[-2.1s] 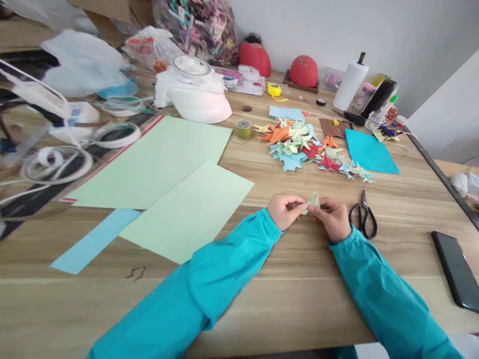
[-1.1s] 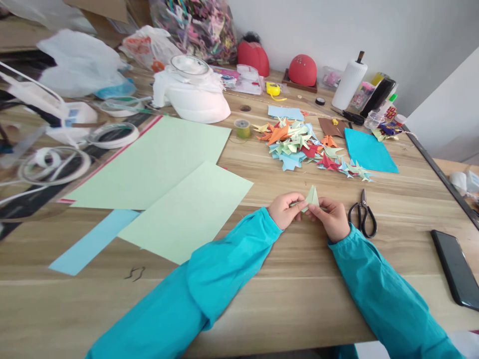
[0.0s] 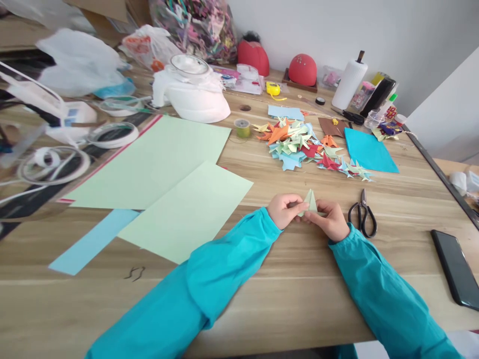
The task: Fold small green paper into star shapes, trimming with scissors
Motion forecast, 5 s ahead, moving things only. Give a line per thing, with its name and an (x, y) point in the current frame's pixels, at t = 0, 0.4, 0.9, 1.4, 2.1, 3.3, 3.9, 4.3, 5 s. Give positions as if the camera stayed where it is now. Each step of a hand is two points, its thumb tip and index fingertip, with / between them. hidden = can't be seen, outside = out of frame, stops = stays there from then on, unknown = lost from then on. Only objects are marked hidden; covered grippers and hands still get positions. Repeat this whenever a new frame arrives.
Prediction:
left hand: (314, 207)/(305, 214) (312, 207)/(304, 212) (314, 208)/(303, 219) (312, 202)/(305, 211) (313, 214)/(308, 220) (311, 207)/(304, 216) (310, 196)/(307, 211) (316, 214)/(309, 217) (308, 196)/(305, 197)
right hand: (303, 214)/(305, 217) (301, 215)/(303, 218) (300, 219)/(303, 222) (308, 207)/(306, 216) (308, 207)/(307, 217) (305, 214)/(306, 222) (309, 209)/(308, 218) (311, 207)/(309, 215) (311, 205)/(309, 213)

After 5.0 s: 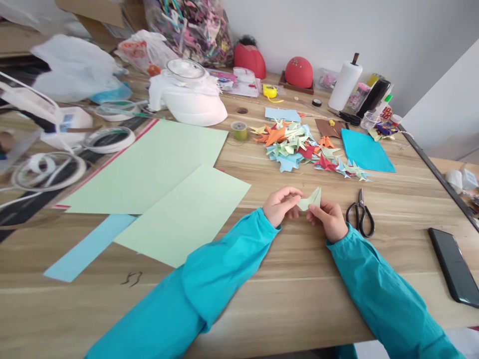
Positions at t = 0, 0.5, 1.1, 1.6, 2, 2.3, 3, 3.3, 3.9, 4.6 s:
left hand: (305, 197)/(303, 198) (306, 204)/(304, 201) (304, 203)/(307, 196) (310, 207)/(305, 209) (306, 196)/(302, 212) (299, 190)/(302, 206) (307, 199)/(301, 203) (305, 197)/(298, 200) (310, 202)/(303, 205) (310, 208)/(304, 210)

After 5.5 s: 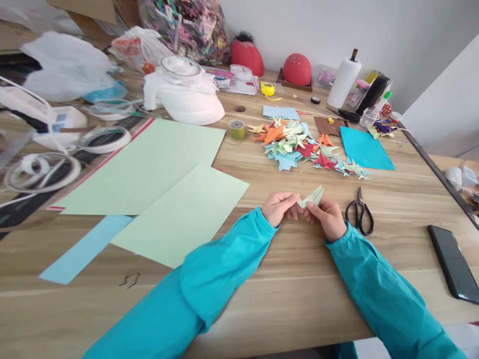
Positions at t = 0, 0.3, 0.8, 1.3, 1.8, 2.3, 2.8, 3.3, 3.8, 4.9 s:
small green folded paper: (313, 198) (313, 198) (311, 198) (311, 199) (307, 193) (308, 191) (306, 191) (305, 197) (305, 199) (303, 205)
left hand: (303, 194)/(302, 208) (305, 197)/(302, 210) (309, 207)/(303, 209) (310, 210)/(303, 215) (307, 199)/(301, 203) (305, 199)/(302, 182) (305, 200)/(303, 188) (304, 197)/(302, 193) (307, 205)/(302, 193) (305, 207)/(303, 193)
right hand: (308, 203)/(306, 212) (308, 204)/(307, 211) (311, 200)/(305, 211) (307, 205)/(305, 213) (315, 197)/(308, 199) (313, 199)/(316, 189) (312, 199)/(314, 190) (312, 201)/(310, 201) (308, 202)/(311, 195) (303, 210)/(306, 193)

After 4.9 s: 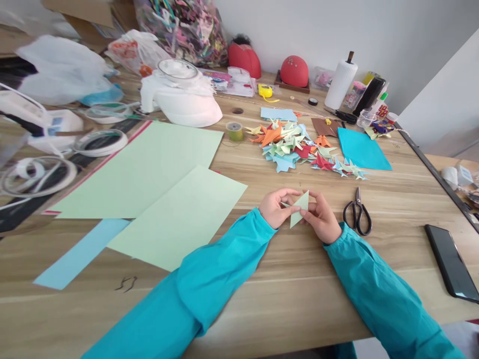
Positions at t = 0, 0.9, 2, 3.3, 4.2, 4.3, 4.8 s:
small green folded paper: (301, 206) (304, 202) (302, 197) (303, 199) (297, 192) stops
left hand: (303, 208)/(301, 194) (305, 205)/(300, 195) (304, 199)/(296, 199) (281, 181)/(293, 195) (303, 196)/(298, 196) (301, 194)/(298, 193) (301, 191)/(298, 190)
right hand: (301, 211)/(304, 194) (302, 208)/(301, 200) (305, 203)/(303, 213) (311, 200)/(311, 199) (300, 209)/(302, 203) (300, 211)/(303, 200) (354, 212)/(358, 203)

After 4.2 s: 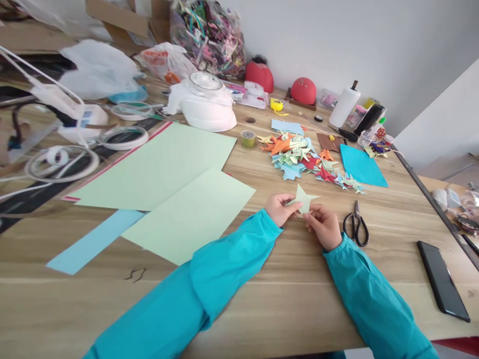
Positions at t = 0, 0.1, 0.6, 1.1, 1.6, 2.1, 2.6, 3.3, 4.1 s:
small green folded paper: (302, 199) (301, 199) (303, 196) (300, 195) (297, 193) stops
black scissors: (356, 223) (356, 223) (357, 219) (356, 223) (336, 229) (319, 230) (316, 235) stops
left hand: (308, 204)/(303, 204) (307, 202)/(303, 201) (306, 199)/(303, 198) (306, 199)/(300, 196) (302, 192)/(298, 193) (296, 188)/(294, 189) (298, 190)/(297, 190) stops
right hand: (304, 215)/(305, 210) (304, 218)/(307, 208) (353, 223)/(357, 216) (358, 225)/(364, 216) (353, 219)/(325, 213) (311, 229)/(310, 216) (311, 232)/(303, 224) (309, 231)/(302, 228) (310, 231)/(301, 228)

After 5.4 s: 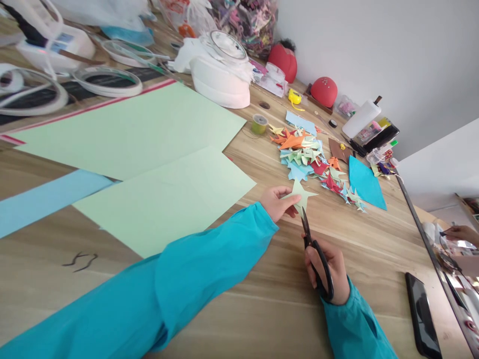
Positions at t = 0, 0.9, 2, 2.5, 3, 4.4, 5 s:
right hand: (308, 249)/(298, 238) (305, 249)/(297, 236) (305, 249)/(297, 238) (305, 249)/(297, 238) (304, 249)/(297, 238) (303, 250)/(298, 241) (303, 247)/(302, 260)

